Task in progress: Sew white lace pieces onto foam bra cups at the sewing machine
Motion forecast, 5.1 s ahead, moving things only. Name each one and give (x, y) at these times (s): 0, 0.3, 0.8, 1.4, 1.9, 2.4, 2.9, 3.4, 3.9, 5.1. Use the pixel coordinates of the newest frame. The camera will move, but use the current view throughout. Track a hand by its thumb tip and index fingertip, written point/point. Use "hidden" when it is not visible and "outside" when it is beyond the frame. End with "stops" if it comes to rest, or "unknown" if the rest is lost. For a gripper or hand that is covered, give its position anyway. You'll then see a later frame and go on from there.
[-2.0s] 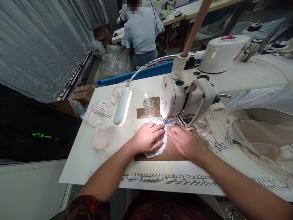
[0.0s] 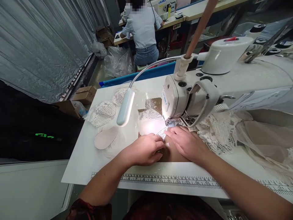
foam bra cup with white lace: (152, 126) (152, 123) (153, 125) (152, 125) (153, 124) (153, 122) (153, 122) (150, 118) (142, 114) (138, 112)
foam bra cup with white lace: (107, 138) (107, 138) (107, 138) (107, 138) (107, 138) (107, 138) (107, 138) (107, 138) (107, 138) (166, 149)
left hand: (161, 154)/(164, 151) (161, 137)/(165, 137) (165, 139)/(167, 131) (164, 140)/(164, 135) (164, 139)/(165, 137) (164, 138)/(167, 134) (164, 141)/(167, 137) (163, 134)/(166, 128) (155, 126)/(155, 119) (163, 134)/(158, 138)
right hand: (176, 137)/(166, 132) (175, 137)/(166, 134) (177, 135)/(168, 131) (179, 136)/(169, 132) (177, 137)/(168, 133) (177, 135)/(168, 131) (176, 136)/(168, 134) (177, 135)/(167, 130) (176, 135)/(167, 130) (174, 145)/(175, 149)

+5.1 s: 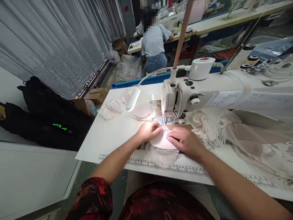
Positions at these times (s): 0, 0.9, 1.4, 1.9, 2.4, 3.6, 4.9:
foam bra cup with white lace: (163, 140) (163, 139) (160, 138) (160, 136) (159, 136) (157, 134) (155, 130)
left hand: (161, 128)/(157, 131) (164, 134)/(166, 125) (161, 131)/(165, 124) (166, 138)/(167, 130) (166, 137)/(168, 127) (160, 134)/(166, 128) (155, 125)/(154, 125)
right hand: (169, 136)/(170, 141) (169, 133)/(167, 126) (170, 131)/(168, 126) (174, 127)/(169, 126) (172, 130)/(167, 128) (173, 128)/(168, 127) (165, 138)/(162, 136)

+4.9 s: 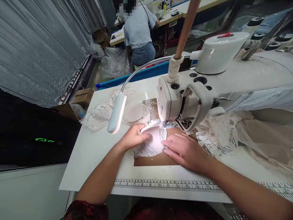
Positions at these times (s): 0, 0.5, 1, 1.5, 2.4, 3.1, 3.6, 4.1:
foam bra cup with white lace: (152, 139) (151, 139) (152, 137) (153, 137) (153, 133) (151, 129) stops
left hand: (152, 134)/(151, 133) (148, 135)/(146, 128) (158, 141)/(165, 136) (157, 140)/(165, 134) (157, 136)/(165, 129) (158, 139)/(161, 134) (160, 138)/(156, 137) (157, 137)/(156, 137)
right hand: (166, 150)/(163, 146) (166, 149)/(162, 146) (167, 148)/(163, 146) (175, 139)/(164, 133) (174, 135)/(165, 131) (174, 137)/(165, 132) stops

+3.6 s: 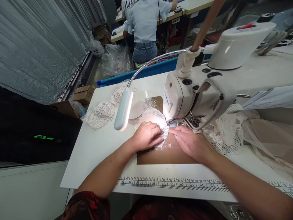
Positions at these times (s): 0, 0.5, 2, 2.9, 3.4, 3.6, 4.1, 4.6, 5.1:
foam bra cup with white lace: (153, 125) (153, 125) (153, 125) (153, 123) (153, 121) (152, 119) (150, 117) (150, 120) (160, 138)
left hand: (164, 137)/(160, 136) (161, 136)/(159, 136) (163, 145)/(168, 141) (164, 137)/(169, 130) (165, 136)/(169, 129) (165, 136)/(169, 130) (162, 131)/(167, 126) (164, 136)/(161, 123) (171, 150)/(169, 138)
right hand: (178, 136)/(169, 133) (178, 137)/(167, 133) (180, 146)/(169, 145) (179, 145)/(171, 145) (179, 141)/(172, 140) (180, 138)/(170, 134) (182, 135)/(170, 129) (180, 134)/(171, 130) (186, 136)/(179, 134)

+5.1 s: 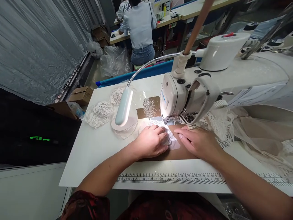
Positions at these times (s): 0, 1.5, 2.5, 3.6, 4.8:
foam bra cup with white lace: (158, 136) (153, 131) (148, 124) (142, 120) (161, 153)
left hand: (168, 146)/(167, 136) (165, 138)/(166, 128) (156, 128)/(161, 122) (154, 123)/(154, 116) (164, 166)/(167, 150)
right hand: (182, 134)/(176, 132) (174, 140)/(174, 143) (171, 136)/(166, 132) (228, 145)/(227, 151) (216, 148)/(202, 134)

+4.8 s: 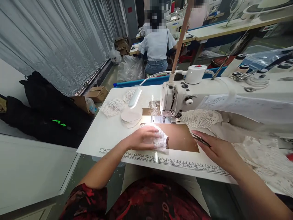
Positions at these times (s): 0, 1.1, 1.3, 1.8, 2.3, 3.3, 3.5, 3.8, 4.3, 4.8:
foam bra cup with white lace: (131, 116) (131, 116) (131, 116) (131, 116) (131, 116) (137, 119) (137, 120) (141, 134) (146, 138) (146, 142)
foam bra cup with white lace: (155, 137) (145, 139) (146, 138) (146, 140) (150, 142) (161, 140) (160, 143) (170, 143) stops
metal thread snips: (201, 140) (162, 130) (161, 130) (158, 131) (163, 132) (166, 132) (157, 148) (169, 132) (158, 125) (158, 126)
left hand: (155, 145)/(160, 136) (153, 130)/(157, 130) (154, 131)/(157, 132) (156, 133)/(154, 137) (148, 136)/(154, 130) (140, 118)/(140, 114) (141, 118)/(140, 112) (146, 122)/(142, 124) (145, 127)/(146, 127) (151, 130)/(148, 129)
right hand: (197, 141)/(190, 131) (159, 131)/(157, 130) (158, 131)/(156, 131) (157, 132)/(155, 132) (159, 135)/(160, 138) (164, 133)/(159, 130) (164, 146)/(159, 148) (164, 134)/(163, 135) (153, 128)/(151, 129) (152, 128)/(153, 131)

